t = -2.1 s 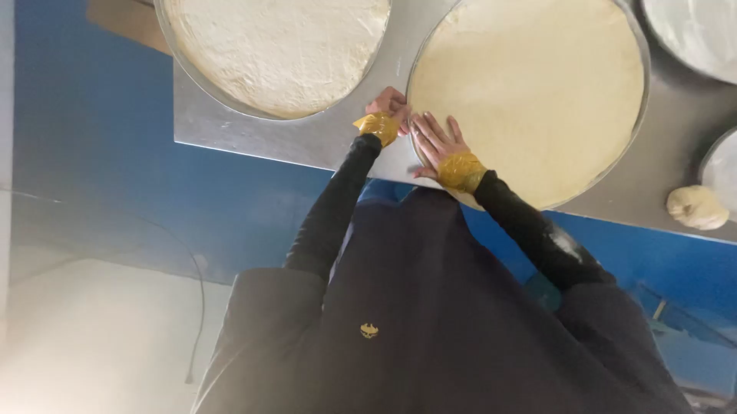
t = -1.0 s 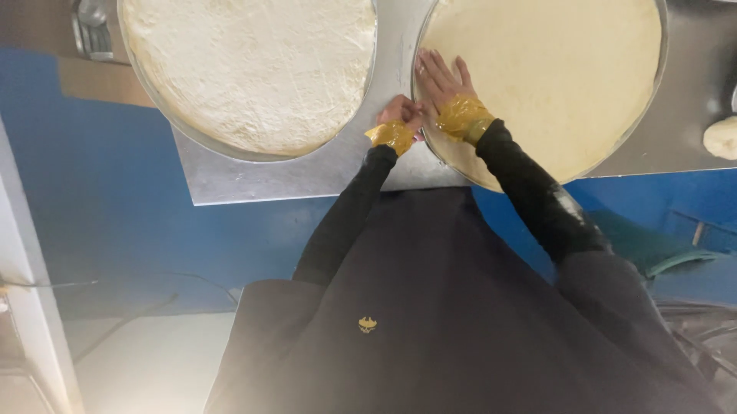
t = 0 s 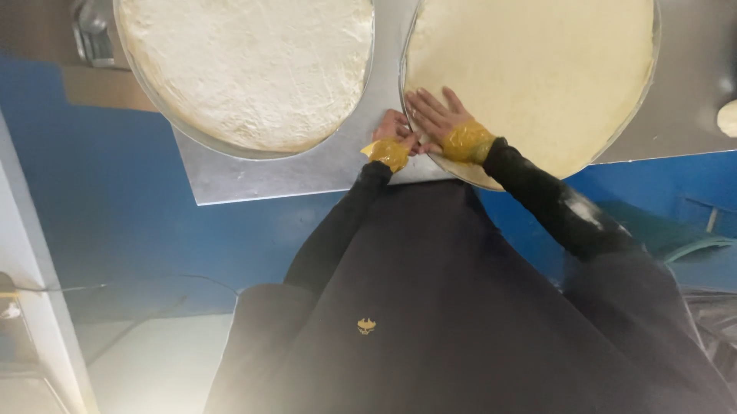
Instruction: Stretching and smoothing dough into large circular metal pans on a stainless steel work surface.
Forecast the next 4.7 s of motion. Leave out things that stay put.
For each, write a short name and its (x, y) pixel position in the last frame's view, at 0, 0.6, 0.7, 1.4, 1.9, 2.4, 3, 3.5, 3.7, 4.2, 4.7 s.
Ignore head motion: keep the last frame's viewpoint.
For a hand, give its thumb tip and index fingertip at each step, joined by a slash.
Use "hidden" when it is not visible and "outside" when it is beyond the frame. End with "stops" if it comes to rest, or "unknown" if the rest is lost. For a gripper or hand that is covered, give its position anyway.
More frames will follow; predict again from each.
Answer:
large round metal pan with smooth dough: (531, 69) (528, 65) (528, 65) (524, 72) (524, 72) (520, 64) (523, 75) (526, 60) (528, 55) (523, 58) (525, 51)
left hand: (418, 132)/(406, 121) (417, 131)/(407, 121) (416, 131)/(406, 121) (414, 132)/(403, 131) (411, 133)/(402, 131) (414, 134)/(405, 133) (406, 118)/(396, 118) stops
right hand: (418, 153)/(409, 106) (405, 118)/(405, 63) (402, 114)/(406, 57) (409, 141)/(401, 88) (398, 106)/(406, 49) (389, 70)/(414, 13) (404, 126)/(404, 68) (394, 87)/(410, 21) (405, 130)/(400, 71) (396, 101)/(399, 41) (386, 73)/(405, 8)

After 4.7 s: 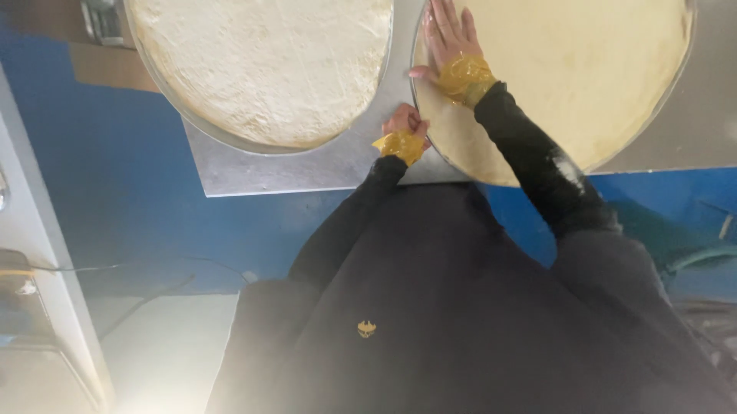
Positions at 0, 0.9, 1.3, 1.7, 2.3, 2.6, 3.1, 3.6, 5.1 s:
large round metal pan with smooth dough: (553, 61) (540, 69) (540, 67) (541, 63) (536, 64) (529, 56) (526, 66) (529, 75) (540, 71)
left hand: (427, 124)/(419, 124) (418, 123)/(409, 122) (419, 123)/(409, 121) (424, 143)/(417, 134) (420, 137)/(412, 136) (421, 148)/(414, 146) (409, 134)/(403, 134) (407, 129)/(402, 128) (413, 125)/(408, 121)
right hand: (407, 77)/(431, 9) (404, 108)/(412, 44) (397, 75)/(423, 8) (412, 151)/(406, 93) (396, 109)/(405, 48) (399, 117)/(405, 55) (392, 113)/(398, 54) (403, 138)/(401, 83) (400, 106)/(413, 45)

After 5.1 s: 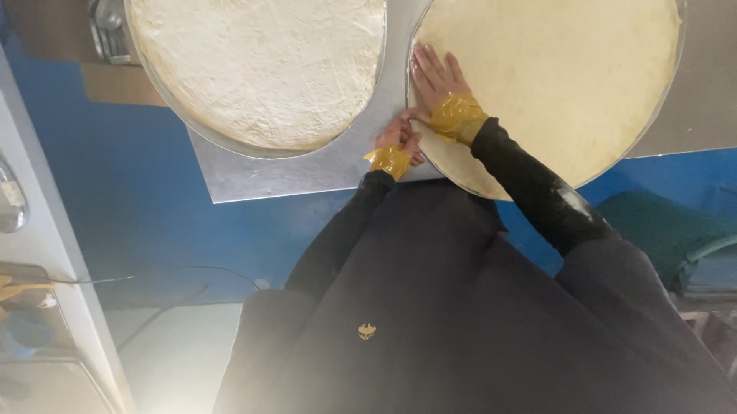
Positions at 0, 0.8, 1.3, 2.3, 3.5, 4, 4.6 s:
left hand: (419, 137)/(414, 133) (422, 140)/(415, 142) (420, 134)/(414, 132) (434, 144)/(426, 146) (427, 129)/(419, 129) (427, 128)/(419, 129) (437, 153)/(430, 151)
right hand: (405, 121)/(414, 60) (400, 57)/(437, 2) (417, 144)/(419, 88) (417, 60)/(460, 3) (419, 79)/(447, 15) (441, 14)/outside (422, 69)/(452, 5)

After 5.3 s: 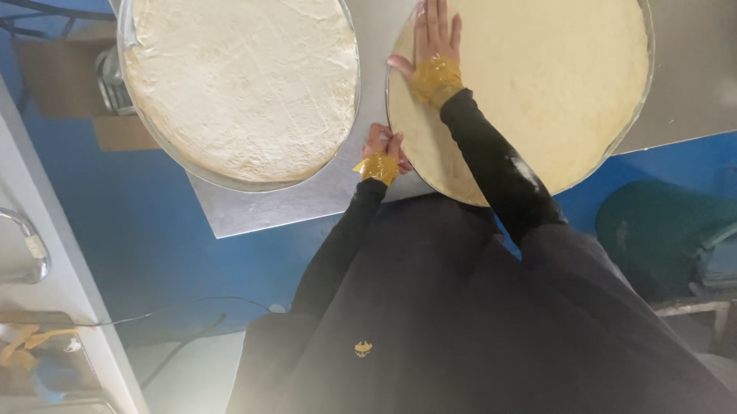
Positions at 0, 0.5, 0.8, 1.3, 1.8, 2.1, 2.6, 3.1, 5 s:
large round metal pan with smooth dough: (519, 80) (524, 79) (534, 100) (562, 110) (534, 118) (532, 132) (525, 133) (528, 124) (525, 118)
left hand: (400, 134)/(391, 134) (402, 135)/(392, 135) (409, 141)/(399, 141) (529, 183)/(520, 105) (562, 227)/(570, 153) (597, 258)/(619, 192) (621, 243)/(635, 179) (645, 167)/(654, 108) unknown
right hand: (385, 58)/(425, 6) (413, 19)/(442, 12) unknown

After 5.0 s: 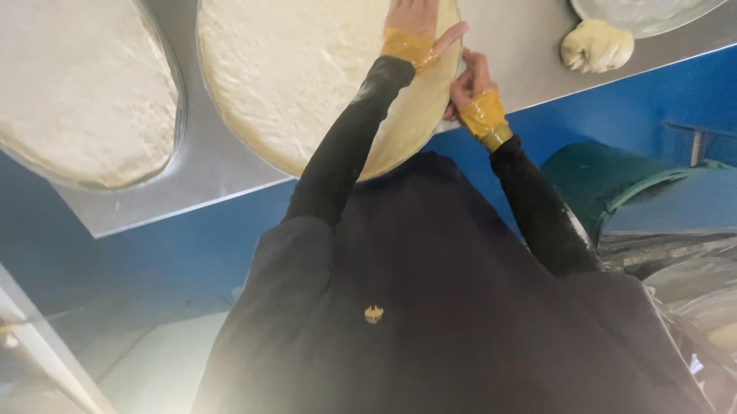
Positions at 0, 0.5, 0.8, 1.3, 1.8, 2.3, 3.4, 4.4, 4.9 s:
large round metal pan with smooth dough: (329, 48) (312, 66) (307, 66) (307, 59) (315, 61) (312, 77) (307, 64) outside outside
right hand: (453, 86)/(463, 55) (449, 44)/(457, 8) unknown

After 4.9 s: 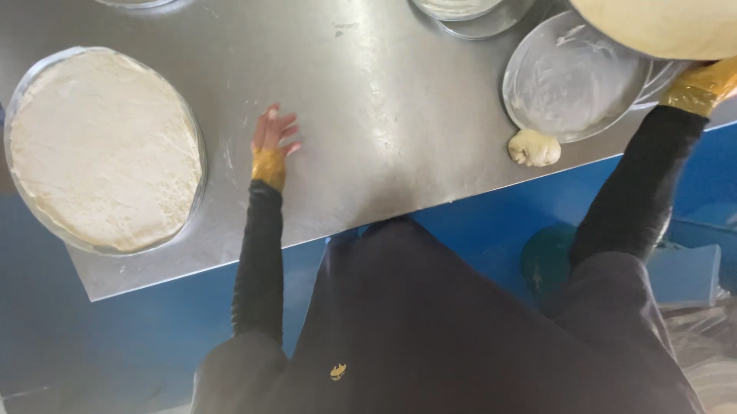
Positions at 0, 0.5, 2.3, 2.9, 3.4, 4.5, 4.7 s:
large round metal pan with uneven-edged dough: hidden hidden (210, 57) (331, 109) stops
left hand: (271, 115)/(277, 106) (141, 256)/(156, 251) (149, 191)/(142, 184) (256, 180)/(250, 181) (252, 183)/(249, 182) (259, 181)/(255, 184) (262, 182)/(257, 182)
right hand: outside outside (357, 19)/(354, 21) (345, 188)/(327, 154) (287, 227)/(259, 190) (256, 182)/(238, 155) (249, 179)/(232, 149)

